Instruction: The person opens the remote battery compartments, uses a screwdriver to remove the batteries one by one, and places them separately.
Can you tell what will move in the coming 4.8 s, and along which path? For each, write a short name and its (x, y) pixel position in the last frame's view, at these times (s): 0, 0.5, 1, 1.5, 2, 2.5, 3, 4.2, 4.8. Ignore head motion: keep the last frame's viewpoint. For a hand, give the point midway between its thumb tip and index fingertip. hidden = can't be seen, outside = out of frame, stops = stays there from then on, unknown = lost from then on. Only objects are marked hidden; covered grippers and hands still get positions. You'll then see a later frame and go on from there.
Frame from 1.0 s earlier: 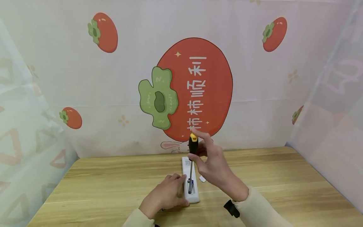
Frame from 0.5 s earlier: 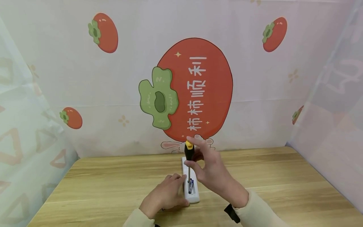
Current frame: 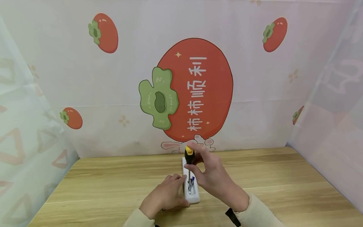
black and yellow screwdriver: (189, 168) (191, 165) (194, 162) (191, 164) (188, 167) (188, 168) (189, 166) (201, 159) (211, 156)
blue and silver battery: (192, 183) (193, 180) (193, 180) (193, 180) (192, 181) (192, 182) (193, 181) (203, 185) (203, 185)
right hand: (184, 157) (186, 155) (189, 151) (186, 153) (183, 157) (181, 158) (182, 157) (200, 146) (215, 142)

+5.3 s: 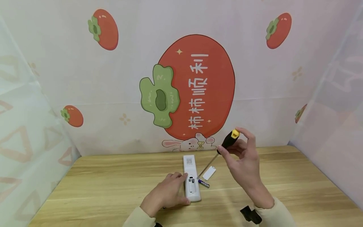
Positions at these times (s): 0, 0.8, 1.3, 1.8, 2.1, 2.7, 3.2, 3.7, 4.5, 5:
black and yellow screwdriver: (218, 154) (232, 154) (234, 158) (235, 162) (233, 166) (233, 170) (232, 174) (232, 176) stops
right hand: (225, 140) (240, 136) (241, 139) (243, 143) (243, 149) (243, 155) (242, 160) (241, 164) (239, 166) (241, 163)

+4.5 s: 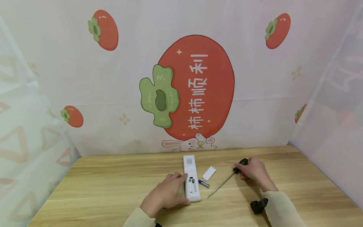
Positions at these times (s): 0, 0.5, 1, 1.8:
right hand: (239, 166) (241, 163) (242, 160) (236, 158)

